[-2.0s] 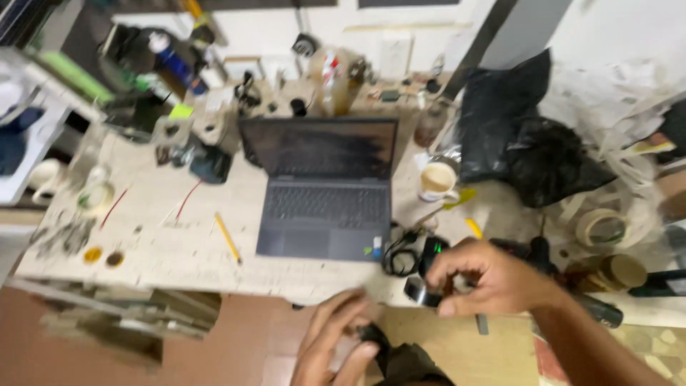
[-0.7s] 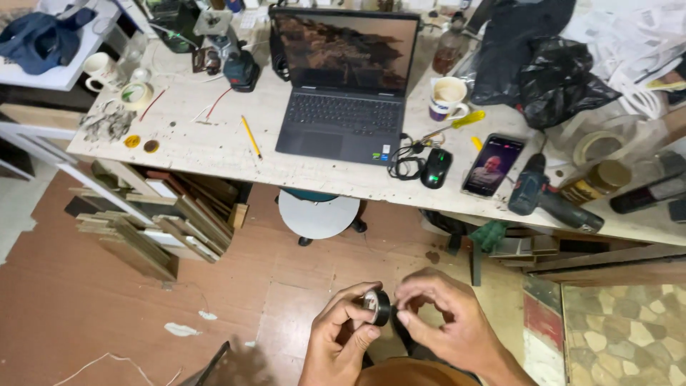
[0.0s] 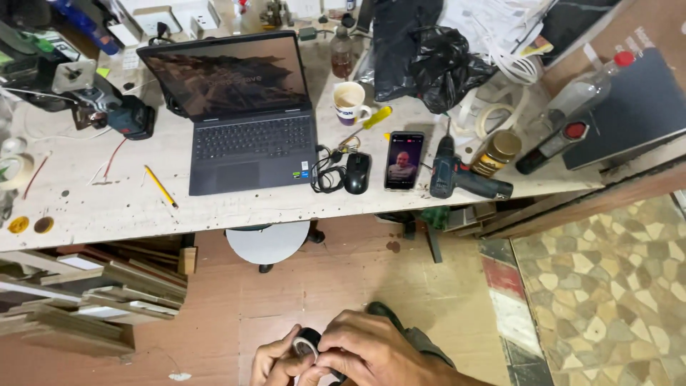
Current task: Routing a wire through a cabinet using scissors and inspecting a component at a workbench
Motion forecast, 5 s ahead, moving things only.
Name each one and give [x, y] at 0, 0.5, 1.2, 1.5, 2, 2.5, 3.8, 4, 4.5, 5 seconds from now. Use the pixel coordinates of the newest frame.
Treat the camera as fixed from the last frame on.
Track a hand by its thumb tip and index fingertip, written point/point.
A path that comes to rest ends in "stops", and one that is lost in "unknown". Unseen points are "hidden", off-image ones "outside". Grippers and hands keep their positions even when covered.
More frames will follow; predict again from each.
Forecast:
black electrical tape roll: [307, 344] [310, 346] [321, 352] [317, 356] [314, 360] [318, 358] [339, 355] [338, 355] [347, 360] [339, 362]
left hand: [325, 362]/[316, 352] [327, 364]/[311, 342] [337, 370]/[329, 363] [333, 373]/[324, 369] [329, 377]/[321, 373] [325, 375]/[313, 345] [354, 372]/[343, 369] [355, 374]/[344, 367] [363, 376]/[353, 366] [355, 377]/[347, 369]
right hand: [316, 358]/[323, 345] [320, 363]/[324, 350] [332, 369]/[341, 358] [327, 376]/[334, 366] [325, 378]/[332, 367] [332, 375]/[339, 364] [352, 368]/[355, 342] [357, 362]/[350, 345] [363, 348]/[365, 347] [353, 367]/[353, 349]

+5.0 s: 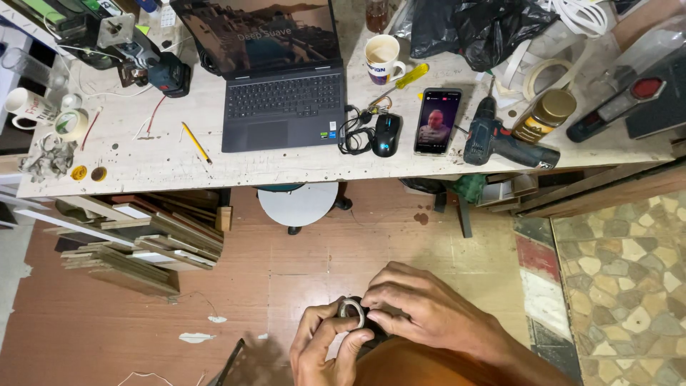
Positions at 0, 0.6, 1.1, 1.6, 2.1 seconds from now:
black electrical tape roll: [353, 313] [361, 319] [361, 316] [366, 311] [370, 306]
right hand: [366, 319]/[367, 302] [376, 310]/[379, 309] [383, 318]/[384, 315] [400, 293]/[397, 293] [385, 301]/[385, 300]

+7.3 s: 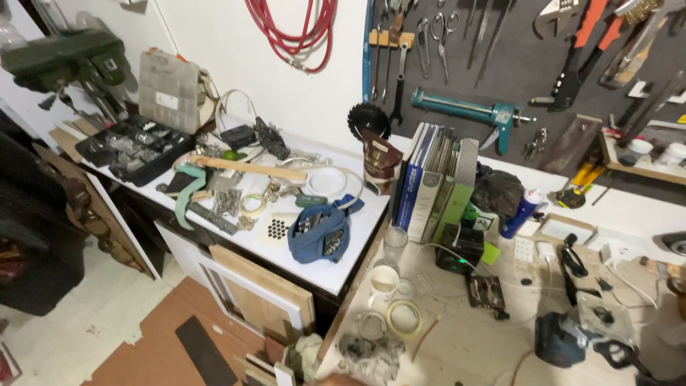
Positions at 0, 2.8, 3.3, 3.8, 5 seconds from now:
metal scissors: [443, 41] hidden outside outside outside

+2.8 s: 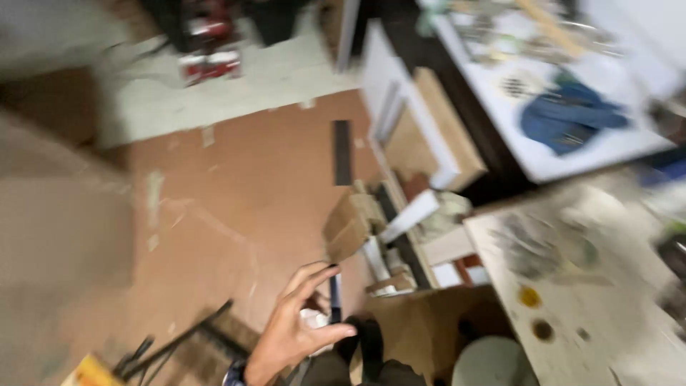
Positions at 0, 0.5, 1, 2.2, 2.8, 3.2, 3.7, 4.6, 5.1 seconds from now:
black electrical tape roll: [333, 315] [247, 294] [119, 199] outside outside outside outside hidden hidden
metal scissors: hidden [325, 294] [148, 176] outside outside outside outside stops
short piece of black tape: [334, 287] [247, 270] [129, 177] outside outside outside outside outside outside
left hand: [353, 331]/[340, 272] [268, 307]/[252, 247] [136, 208]/[141, 159] outside outside outside outside outside outside

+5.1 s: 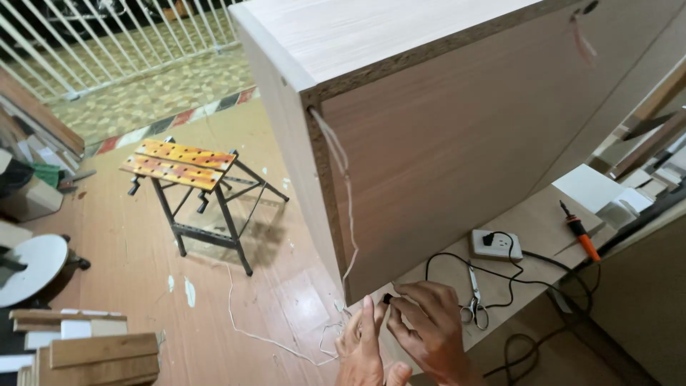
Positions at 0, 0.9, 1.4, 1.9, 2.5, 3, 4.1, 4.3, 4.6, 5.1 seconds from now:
short piece of black tape: [387, 298] [412, 309] [407, 301] [400, 195] [373, 181] [346, 192] [358, 207] [356, 206] stops
thin white wire: [349, 204] [349, 204] [349, 204] [346, 182] [344, 189] [342, 192] [352, 198] stops
left hand: [407, 367]/[365, 303] [408, 311]/[396, 281] [402, 301]/[381, 267] [364, 193]/[329, 170] [352, 196]/[342, 183] [350, 203]/[335, 180] [354, 219]/[347, 194] [366, 219]/[351, 195] [362, 214]/[353, 200] [354, 209]/[353, 199]
right hand: [392, 303]/[394, 303] [413, 308]/[415, 310] [408, 297]/[409, 301] [410, 197]/[406, 196] [383, 185]/[373, 182] [357, 195]/[349, 201] [370, 202]/[351, 205] [371, 199]/[350, 202] [366, 202]/[351, 203] [367, 203]/[357, 208]

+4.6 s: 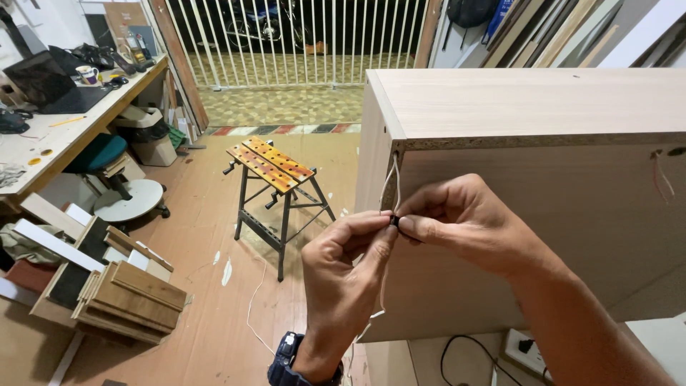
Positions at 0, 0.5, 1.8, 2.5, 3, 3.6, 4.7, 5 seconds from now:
short piece of black tape: [394, 221] [396, 221] [385, 236] [384, 227] [375, 217] [364, 207] [379, 220] [377, 219]
thin white wire: [392, 221] [395, 219] [390, 218] [389, 209] [381, 202] [371, 197] [358, 211] [359, 212]
left hand: [396, 230]/[393, 218] [392, 225]/[394, 219] [382, 232]/[384, 218] [385, 223]/[363, 200] [371, 215]/[353, 188] [366, 214]/[365, 199] [364, 220]/[360, 200] [368, 224]/[366, 201]
right hand: [403, 226]/[391, 223] [403, 226]/[395, 227] [408, 227]/[401, 212] [397, 218]/[405, 203] [404, 214]/[390, 219] [386, 218]/[368, 207] [379, 239]/[400, 200] [381, 229]/[372, 223]

